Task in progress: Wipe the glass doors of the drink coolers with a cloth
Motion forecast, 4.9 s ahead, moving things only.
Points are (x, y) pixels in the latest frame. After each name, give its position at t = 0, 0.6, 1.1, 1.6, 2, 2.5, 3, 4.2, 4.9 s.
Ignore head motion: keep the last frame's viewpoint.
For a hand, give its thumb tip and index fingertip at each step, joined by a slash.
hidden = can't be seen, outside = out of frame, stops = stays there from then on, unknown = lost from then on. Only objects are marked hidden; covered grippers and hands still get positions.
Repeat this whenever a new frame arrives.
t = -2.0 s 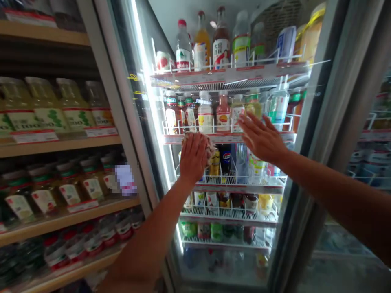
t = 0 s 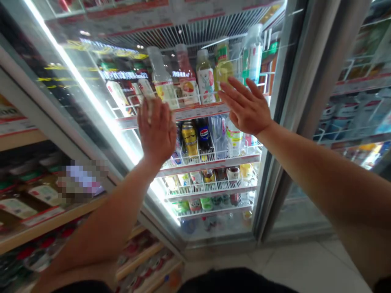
crumpled beige cloth: (156, 113) (138, 121) (128, 134) (112, 115) (148, 120) (163, 85) (142, 44) (164, 111) (119, 123)
left hand: (176, 128)/(169, 104) (157, 133)/(149, 108) (147, 144)/(138, 122) (137, 131)/(122, 105) (163, 132)/(160, 106) (179, 108)/(179, 77) (170, 68)/(158, 28) (178, 129)/(179, 107) (150, 138)/(139, 115)

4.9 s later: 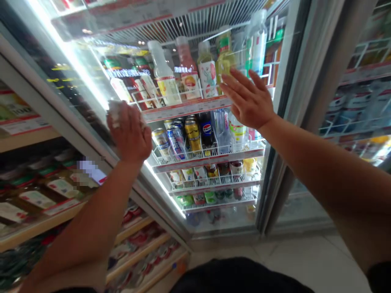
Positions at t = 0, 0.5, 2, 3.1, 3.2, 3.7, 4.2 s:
crumpled beige cloth: (123, 119) (152, 145) (169, 79) (158, 73) (188, 104) (168, 110) (143, 86)
left hand: (154, 132)/(142, 111) (164, 151)/(161, 136) (188, 100)/(186, 70) (183, 96)/(179, 64) (192, 112)/(194, 87) (182, 125)/(186, 105) (172, 113)/(175, 90)

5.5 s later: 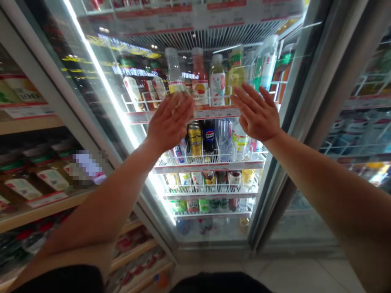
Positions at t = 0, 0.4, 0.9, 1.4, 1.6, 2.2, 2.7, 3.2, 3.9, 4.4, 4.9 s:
crumpled beige cloth: (179, 107) (184, 119) (159, 94) (146, 90) (173, 125) (163, 114) (150, 104) (144, 75) (151, 91) (167, 94) (183, 70)
left hand: (185, 124)/(194, 102) (189, 127)/(197, 107) (177, 114)/(178, 89) (168, 115)/(166, 88) (182, 131)/(184, 109) (173, 127)/(161, 98) (155, 140)/(141, 118) (155, 141)/(142, 120) (155, 141)/(144, 120) (154, 140)/(142, 119) (156, 140)/(140, 120)
right hand: (243, 113)/(229, 95) (242, 113)/(229, 94) (242, 115)/(229, 95) (242, 115)/(230, 96) (242, 115)/(229, 95) (196, 126)/(177, 101) (163, 122)/(135, 98) (155, 101)/(134, 64) (150, 105)/(146, 75) (165, 112)/(167, 87) (185, 96)/(180, 62)

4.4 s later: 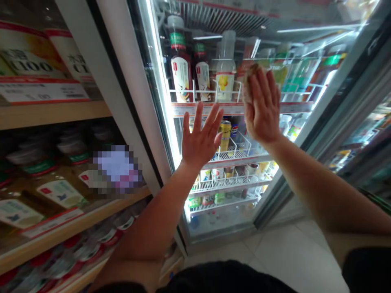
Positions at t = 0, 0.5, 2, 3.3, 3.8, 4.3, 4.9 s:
crumpled beige cloth: (257, 84) (290, 61) (243, 97) (266, 88) (304, 96) (315, 118) (298, 145)
left hand: (220, 134)/(225, 110) (220, 134)/(224, 111) (220, 133)/(224, 111) (218, 134)/(224, 110) (216, 133)/(222, 110) (210, 156)/(210, 141) (210, 157)/(208, 141)
right hand: (250, 103)/(253, 76) (275, 88)/(289, 52) (243, 109)/(245, 80) (259, 107)/(271, 79) (287, 113)/(308, 90) (304, 126)/(321, 110) (294, 145)/(310, 135)

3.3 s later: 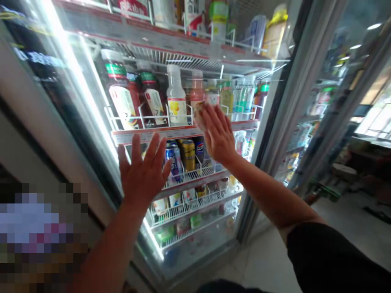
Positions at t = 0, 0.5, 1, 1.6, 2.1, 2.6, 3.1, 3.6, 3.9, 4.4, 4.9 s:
crumpled beige cloth: (206, 117) (241, 121) (259, 136) (253, 159) (235, 164) (226, 174) (204, 184) (198, 186) (208, 161) (205, 172) (205, 179)
left hand: (170, 162)/(166, 141) (168, 161)/(164, 141) (167, 185)/(161, 171) (168, 186)/(160, 171) (167, 188)/(160, 173) (168, 185)/(161, 172) stops
right hand: (206, 133)/(206, 111) (234, 135)/(242, 117) (252, 143)/(261, 130) (250, 160)/(260, 150) (233, 167)/(240, 154) (224, 174)/(228, 162) (205, 187)/(202, 176) (202, 189)/(194, 179) (206, 175)/(205, 161) (204, 182)/(199, 169) (205, 184)/(203, 171)

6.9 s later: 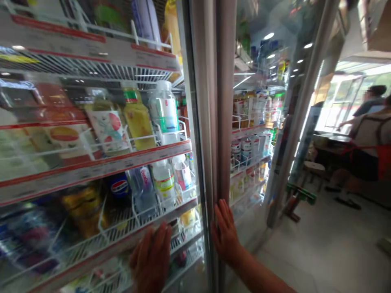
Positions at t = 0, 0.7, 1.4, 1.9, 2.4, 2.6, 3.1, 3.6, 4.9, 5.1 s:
crumpled beige cloth: (152, 247) (178, 250) (255, 165) (251, 165) (263, 157) (280, 140) (280, 141) (279, 142) (270, 147) (263, 154)
left hand: (162, 244)/(171, 230) (188, 283)/(178, 256) (255, 209)/(256, 194) (242, 185)/(241, 174) (244, 183)/(244, 173) stops
right hand: (215, 224)/(216, 209) (184, 260)/(175, 244) (252, 174)/(254, 160) (251, 169)/(253, 159) (263, 163)/(264, 156) (271, 152)/(278, 142) (271, 153)/(278, 143) (272, 152)/(278, 143) (265, 160)/(269, 150) (261, 161)/(263, 152)

